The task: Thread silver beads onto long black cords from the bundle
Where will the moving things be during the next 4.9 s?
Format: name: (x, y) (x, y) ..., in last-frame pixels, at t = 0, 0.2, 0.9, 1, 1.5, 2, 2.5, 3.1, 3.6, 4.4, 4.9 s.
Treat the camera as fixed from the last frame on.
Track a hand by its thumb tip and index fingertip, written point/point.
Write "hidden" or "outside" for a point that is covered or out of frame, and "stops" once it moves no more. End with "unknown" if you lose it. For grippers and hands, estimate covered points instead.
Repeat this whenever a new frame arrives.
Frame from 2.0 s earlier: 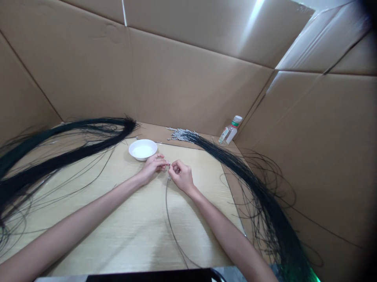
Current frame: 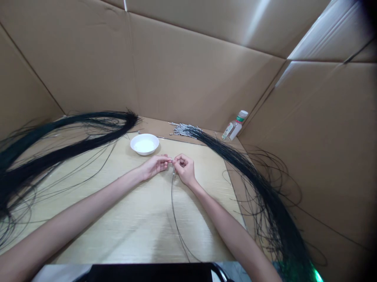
black cord with beads: (173, 210) (174, 210) (178, 208) (177, 202) (173, 206) (174, 205) (172, 200) (177, 198) (179, 199) outside outside
small silver bead: hidden hidden (171, 156) (173, 148) (174, 153) (174, 152) (170, 147) (172, 147) (173, 148) (142, 214) outside
right hand: (171, 158)/(172, 163) (171, 158)/(173, 163) (173, 153)/(174, 158) (175, 148)/(175, 152) (178, 158)/(178, 171) (178, 157)/(178, 168) (171, 151)/(174, 159) (174, 150)/(176, 155) (175, 152)/(178, 157) (145, 229)/(145, 229) outside

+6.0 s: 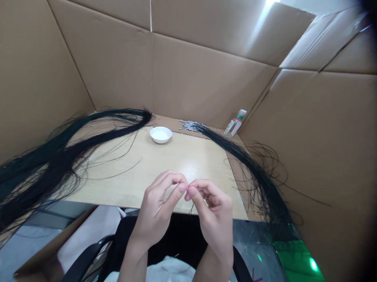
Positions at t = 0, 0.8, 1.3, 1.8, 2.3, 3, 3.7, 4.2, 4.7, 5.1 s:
black cord with beads: (191, 208) (187, 216) (184, 200) (185, 194) (180, 192) (178, 193) (177, 192) (178, 191) stops
small silver bead: (182, 189) (183, 193) (180, 189) (179, 187) (176, 188) (174, 189) (174, 188) stops
left hand: (184, 183)/(187, 192) (184, 192)/(185, 192) (179, 188)/(182, 187) (177, 184)/(182, 189) (176, 184)/(179, 190) (172, 183)/(178, 190) (173, 183)/(179, 189) (174, 182)/(180, 190) (173, 182)/(178, 185) (174, 183)/(178, 187)
right hand: (189, 187)/(186, 192) (189, 189)/(186, 195) (193, 187)/(191, 190) (189, 197)/(185, 200) (185, 195)/(181, 200) (184, 195)/(180, 203) (181, 195)/(176, 199) (183, 195)/(179, 200) (182, 191)/(179, 194) (181, 191)/(179, 196)

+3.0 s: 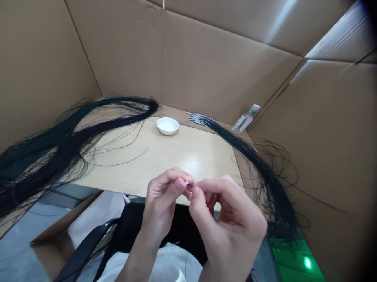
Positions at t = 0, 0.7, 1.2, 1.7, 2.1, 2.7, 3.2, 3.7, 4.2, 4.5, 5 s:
black cord with beads: (190, 187) (188, 186) (190, 185) (189, 181) (189, 183) (191, 183) (189, 184) (187, 182) (187, 182) (181, 185) (174, 170)
small silver bead: (186, 183) (185, 182) (187, 182) (186, 179) (187, 179) (189, 181) (187, 182) (185, 179) (184, 180) (178, 172) (173, 156)
left hand: (184, 176)/(190, 185) (185, 176)/(191, 183) (185, 176)/(191, 184) (184, 175)/(189, 179) (185, 176)/(190, 181) (189, 179)/(188, 177) (187, 177)/(186, 182) (186, 176)/(185, 183) (184, 175)/(184, 180) (175, 166)/(174, 170) (165, 141)/(166, 145)
right hand: (197, 190)/(193, 199) (192, 189)/(189, 194) (194, 190)/(191, 195) (193, 185)/(191, 188) (192, 186)/(191, 191) (194, 185)/(193, 188) (192, 184)/(192, 193) (189, 185)/(189, 193) (189, 183)/(188, 186) (184, 182)/(189, 168) (172, 183)/(166, 191)

